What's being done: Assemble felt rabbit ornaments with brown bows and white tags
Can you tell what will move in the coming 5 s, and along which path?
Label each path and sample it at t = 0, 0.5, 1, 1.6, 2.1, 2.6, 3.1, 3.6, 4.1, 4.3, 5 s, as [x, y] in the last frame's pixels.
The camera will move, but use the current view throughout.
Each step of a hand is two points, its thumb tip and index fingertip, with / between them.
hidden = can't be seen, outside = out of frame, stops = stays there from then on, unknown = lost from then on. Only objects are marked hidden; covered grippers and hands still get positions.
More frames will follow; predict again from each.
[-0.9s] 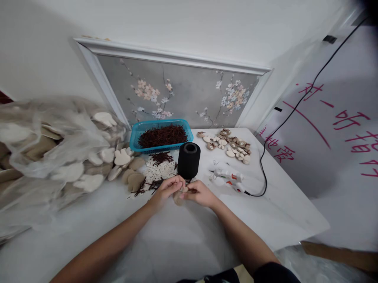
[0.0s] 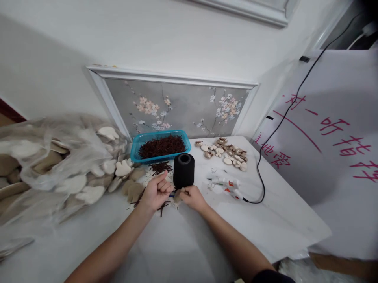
tan felt rabbit: [178, 197] [185, 203] [188, 193] [158, 176] [158, 169] [175, 188] [175, 191] [171, 192] [163, 168] [169, 175] [174, 189]
black thread spool: [184, 171] [187, 165] [188, 157] stops
left hand: [170, 174]/[159, 185] [188, 178]/[179, 183] [187, 176]/[187, 179] [158, 177]/[155, 176] [161, 169]/[156, 171] [175, 192]/[174, 192] [168, 192]/[177, 194] [163, 192]/[167, 186] [165, 170]/[162, 171] [171, 176]/[170, 179] [173, 190]/[176, 193]
right hand: [180, 196]/[183, 202] [187, 207]/[184, 213] [189, 191]/[195, 198] [175, 171]/[176, 188] [170, 179]/[181, 190] [184, 173]/[195, 184] [176, 173]/[188, 182] [175, 175]/[188, 184] [174, 180]/[184, 189] [178, 178]/[188, 187] [180, 174]/[191, 182]

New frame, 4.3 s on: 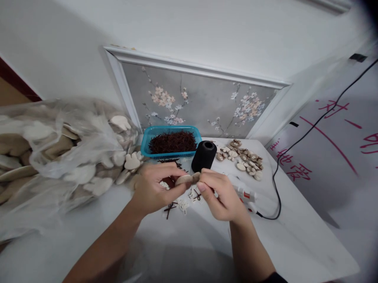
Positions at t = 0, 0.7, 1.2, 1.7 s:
tan felt rabbit: [188, 180] [193, 197] [178, 172] [175, 164]
left hand: [189, 181]/[188, 184] [191, 198]/[195, 202] [178, 173]/[174, 169] [173, 162]/[173, 164]
right hand: [199, 185]/[210, 198] [201, 179]/[213, 190] [188, 177]/[197, 187] [201, 175]/[210, 188]

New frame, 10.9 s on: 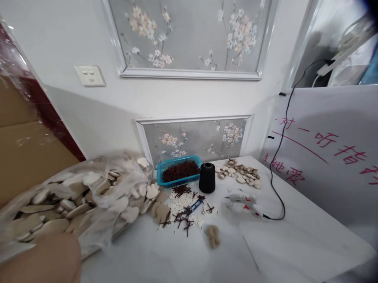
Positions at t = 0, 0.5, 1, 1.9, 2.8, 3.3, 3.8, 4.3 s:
tan felt rabbit: [213, 235] [213, 235] [213, 235] [209, 220] [214, 220] [202, 190] [204, 197] [208, 187]

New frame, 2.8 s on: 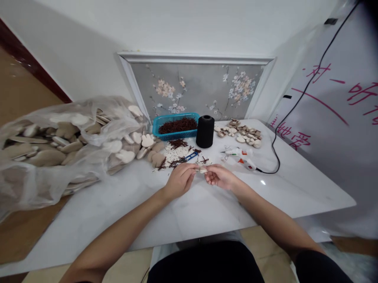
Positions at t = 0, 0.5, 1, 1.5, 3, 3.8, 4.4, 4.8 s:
tan felt rabbit: [201, 169] [190, 137] [191, 145] [196, 135] [193, 131] [194, 130] [199, 174] [202, 171]
left hand: [194, 174]/[198, 174] [183, 121]/[186, 132] [180, 122]/[183, 132] [185, 128]/[188, 131] [183, 121]/[183, 128] [194, 127]/[193, 128] [198, 171]/[198, 172] [199, 169]/[199, 169]
right hand: [203, 169]/[205, 174] [195, 118]/[201, 139] [191, 116]/[194, 131] [196, 117]/[191, 124] [192, 120]/[190, 118] [195, 119]/[191, 118] [238, 164]/[249, 159] [228, 167]/[243, 176]

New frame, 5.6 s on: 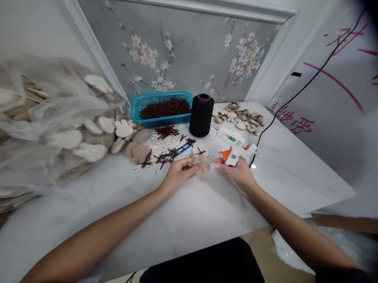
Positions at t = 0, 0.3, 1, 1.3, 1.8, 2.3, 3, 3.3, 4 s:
tan felt rabbit: [202, 164] [207, 167] [206, 168] [206, 169] [206, 169] [207, 167] [198, 165] [190, 163] [194, 166]
white hot glue gun: [236, 145] [226, 150] [228, 151] [230, 150] [233, 152] [235, 150] [233, 156] [236, 156] [227, 161]
left hand: [201, 167]/[200, 162] [206, 171]/[206, 174] [201, 167]/[200, 171] [203, 168]/[200, 174] [203, 167]/[198, 174] [203, 165]/[201, 166] [197, 166]/[195, 169] [189, 163]/[187, 166] [193, 167]/[191, 170]
right hand: [215, 165]/[218, 164] [208, 174]/[210, 172] [210, 172]/[214, 174] [211, 172]/[215, 176] [212, 170]/[217, 176] [213, 170]/[217, 175] [218, 167]/[226, 177] [227, 166]/[237, 172] [223, 170]/[236, 177]

